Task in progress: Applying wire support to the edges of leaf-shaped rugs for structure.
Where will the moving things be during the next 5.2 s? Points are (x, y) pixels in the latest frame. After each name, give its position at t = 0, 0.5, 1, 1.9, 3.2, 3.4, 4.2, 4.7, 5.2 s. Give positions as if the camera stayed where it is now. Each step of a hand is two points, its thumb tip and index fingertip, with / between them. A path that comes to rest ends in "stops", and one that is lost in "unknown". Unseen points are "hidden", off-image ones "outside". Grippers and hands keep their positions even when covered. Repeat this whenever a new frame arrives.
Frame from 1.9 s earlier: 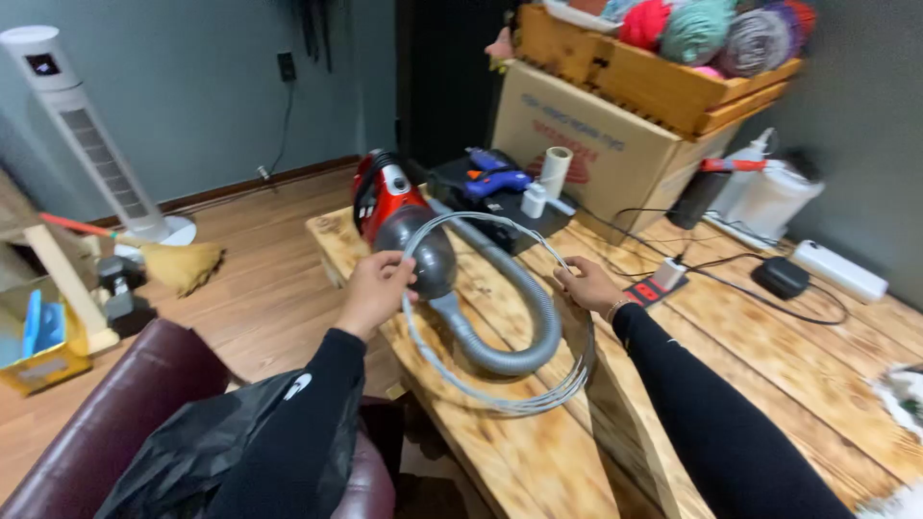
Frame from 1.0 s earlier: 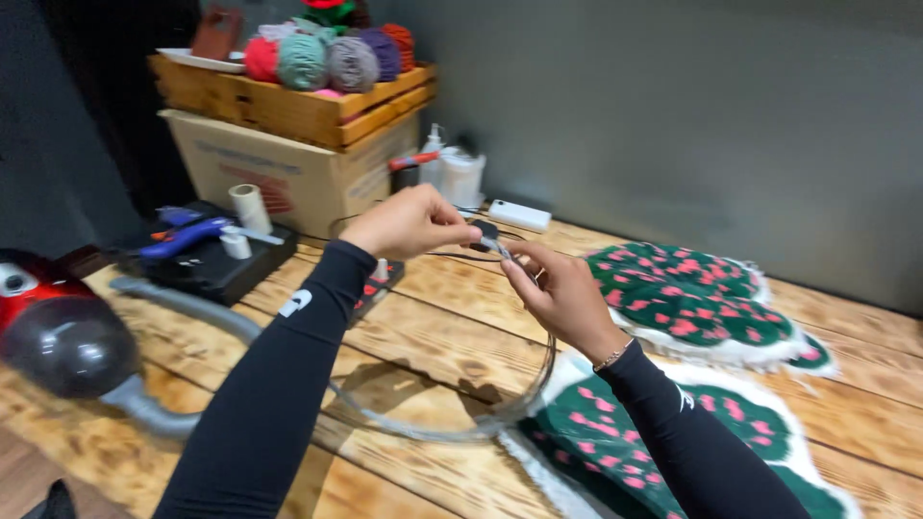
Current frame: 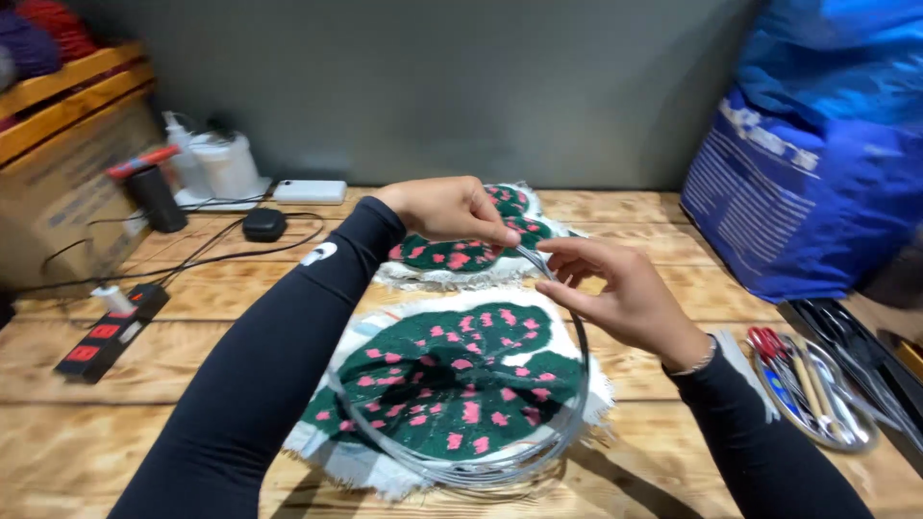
coil of silver wire: (459, 360) (456, 372) (528, 380) (549, 351) (542, 396) (539, 396) (557, 385) (561, 388) (571, 407)
pliers with red and black handles: hidden hidden (745, 395) (765, 368) (609, 312) (597, 306) (589, 289) (592, 288) (605, 295)
left hand: (510, 240)/(498, 249) (517, 254)/(495, 267) (584, 253)/(563, 267) (600, 219)/(583, 251) (525, 278)/(525, 293) (526, 276)/(525, 291) (526, 269)/(533, 288) (529, 272)/(536, 289) (534, 282)/(536, 296)
right hand: (538, 292)/(532, 252) (550, 277)/(534, 251) (621, 284)/(599, 272) (758, 356)/(792, 351) (606, 321)/(618, 315) (604, 319)/(608, 308) (598, 297)/(603, 274) (602, 294)/(605, 276) (617, 307)/(616, 289)

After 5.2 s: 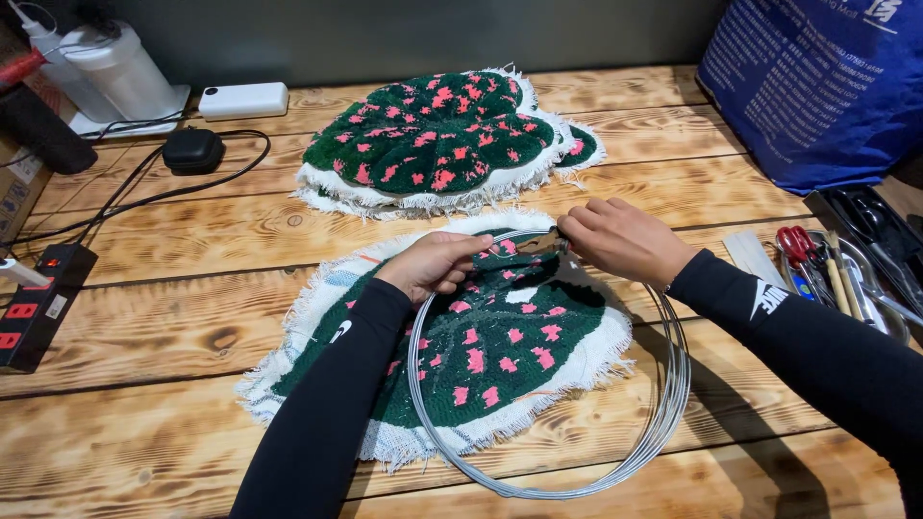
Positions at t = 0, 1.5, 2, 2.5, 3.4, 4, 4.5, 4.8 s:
coil of silver wire: (548, 363) (497, 398) (508, 406) (526, 384) (531, 369) (500, 357) (499, 360) (518, 346)
pliers with red and black handles: (565, 241) (546, 253) (537, 271) stops
left hand: (486, 239)/(491, 254) (481, 257)/(479, 264) (471, 267)/(477, 281) (493, 249)/(499, 250) (470, 227)/(469, 239) (463, 219)/(463, 237) (462, 223)/(463, 241) (462, 179)/(473, 226)
right hand: (577, 249)/(574, 230) (510, 257)/(518, 223) (536, 281)/(517, 255) (552, 233)/(530, 227) (578, 273)/(552, 291) (520, 239)/(519, 222) (516, 228)/(513, 211) (503, 192)/(505, 189)

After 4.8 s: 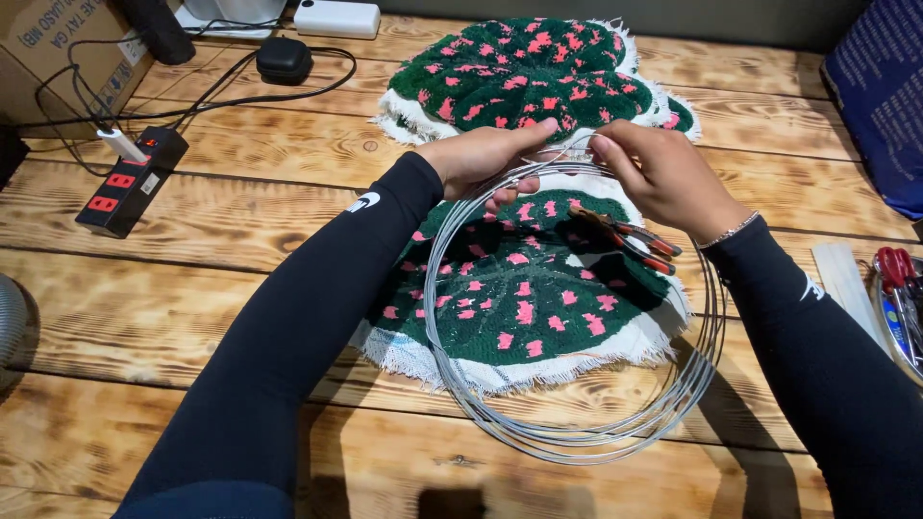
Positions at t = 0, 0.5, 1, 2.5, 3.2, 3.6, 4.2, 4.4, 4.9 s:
coil of silver wire: (574, 306) (616, 275) (564, 274) (527, 298) (533, 307) (531, 307) (534, 310) (531, 309) (510, 288)
left hand: (554, 125)/(551, 179) (459, 182)/(500, 232) (464, 197)/(476, 189) (473, 181)/(474, 188) (475, 163)/(480, 182) (482, 176)/(494, 179) (502, 183)/(505, 175) (494, 186)/(497, 176) (438, 177)/(450, 173)
right hand: (597, 144)/(597, 143) (689, 120)/(684, 145) (703, 184)/(684, 203) (534, 181)/(531, 160) (512, 191)/(511, 172) (510, 157)/(523, 153) (508, 139)/(518, 201) (542, 137)/(550, 200) (659, 248)/(637, 261)

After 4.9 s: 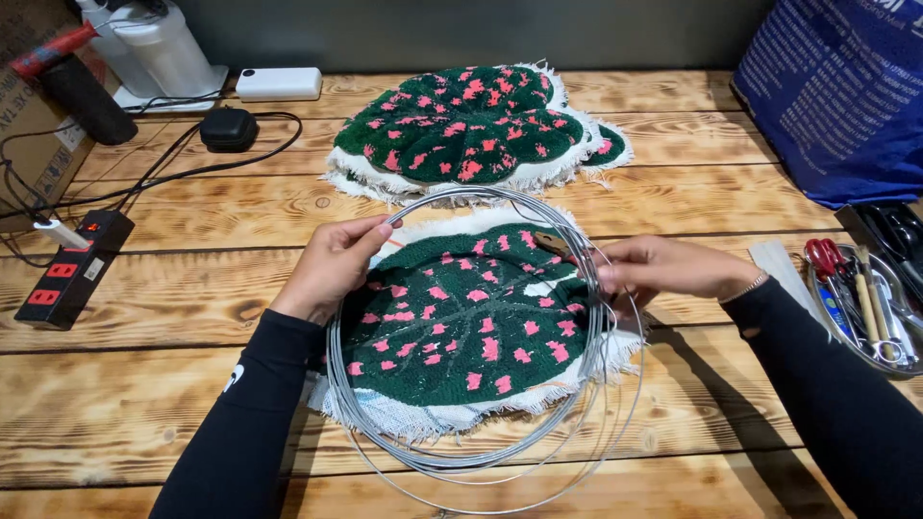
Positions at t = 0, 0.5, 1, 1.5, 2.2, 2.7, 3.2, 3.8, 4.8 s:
coil of silver wire: (469, 329) (449, 316) (456, 302) (396, 293) (363, 298) (362, 344) (366, 337) (375, 333) (362, 342)
left hand: (386, 230)/(399, 224) (334, 248)/(349, 242) (322, 238)/(344, 228) (274, 232)/(290, 230) (231, 249)/(248, 243) (258, 282)/(256, 305) (249, 282)/(255, 300) (276, 276)/(244, 251) (275, 248)/(271, 265)
right hand: (602, 275)/(586, 287) (647, 329)/(621, 332) (668, 277)/(634, 274) (626, 198)/(607, 199) (494, 221)/(509, 220) (459, 221)/(468, 232) (462, 244)/(478, 250) (525, 240)/(537, 248) (519, 255)/(522, 273)

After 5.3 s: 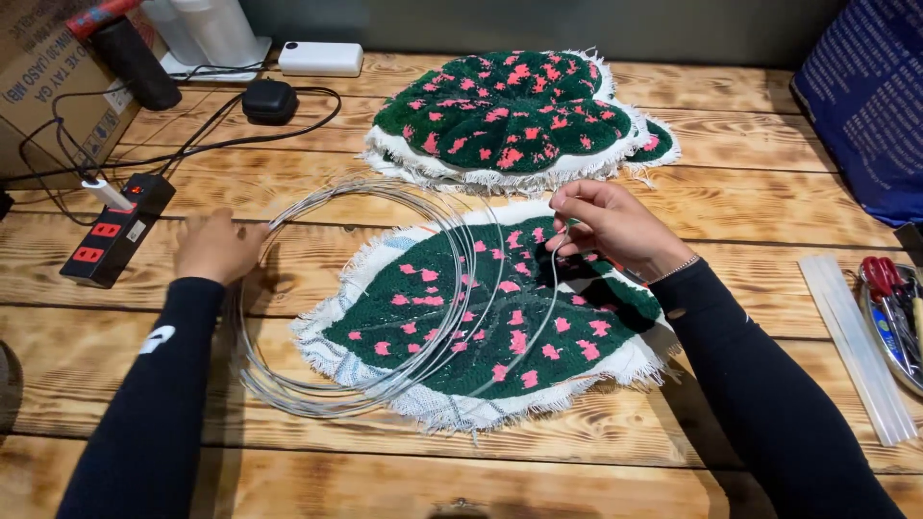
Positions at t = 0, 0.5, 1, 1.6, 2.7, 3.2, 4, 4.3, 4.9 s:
pliers with red and black handles: hidden (617, 252) (645, 233) (619, 229) (616, 238) (622, 254) (615, 255) (616, 252) (620, 267)
left hand: (261, 227)/(226, 215) (538, 236)/(552, 246) (539, 243)/(559, 252) (554, 248)/(571, 271) (566, 263)/(592, 286) (574, 283)/(586, 308) (562, 274)/(575, 300) (560, 280)/(571, 306) (569, 281)/(584, 308)
right hand: (559, 201)/(556, 210) (589, 247)/(604, 224) (643, 245)/(646, 237) (617, 250)/(620, 237) (597, 258)/(598, 246) (599, 275)/(622, 290) (603, 278)/(602, 272) (613, 275)/(617, 264) (603, 290)/(600, 286)

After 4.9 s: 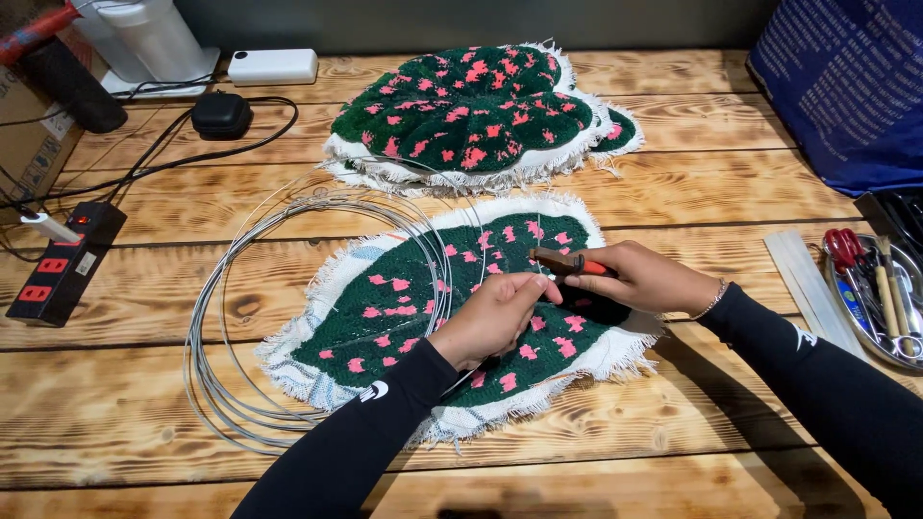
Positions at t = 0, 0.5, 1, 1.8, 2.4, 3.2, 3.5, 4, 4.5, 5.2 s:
pliers with red and black handles: (584, 265) (583, 266) (581, 264) (578, 268) (582, 268) (577, 275) (572, 263) (590, 232) (578, 232) (572, 236)
left hand: (539, 280)/(556, 305) (541, 286)/(555, 317) (530, 301)/(537, 305) (522, 291)/(529, 314) (526, 286)/(536, 308) (524, 287)/(529, 314) (519, 273)/(530, 297) (520, 249)/(541, 260) (530, 244)/(545, 247) (531, 245)/(547, 250)
right hand: (573, 286)/(571, 281) (563, 288)/(564, 291) (567, 286)/(566, 292) (565, 292)/(564, 280) (573, 285)/(542, 261) (574, 291)/(550, 263) (572, 273)/(565, 244) (593, 250)/(589, 210) (585, 252)/(583, 230) (559, 254)/(587, 273)

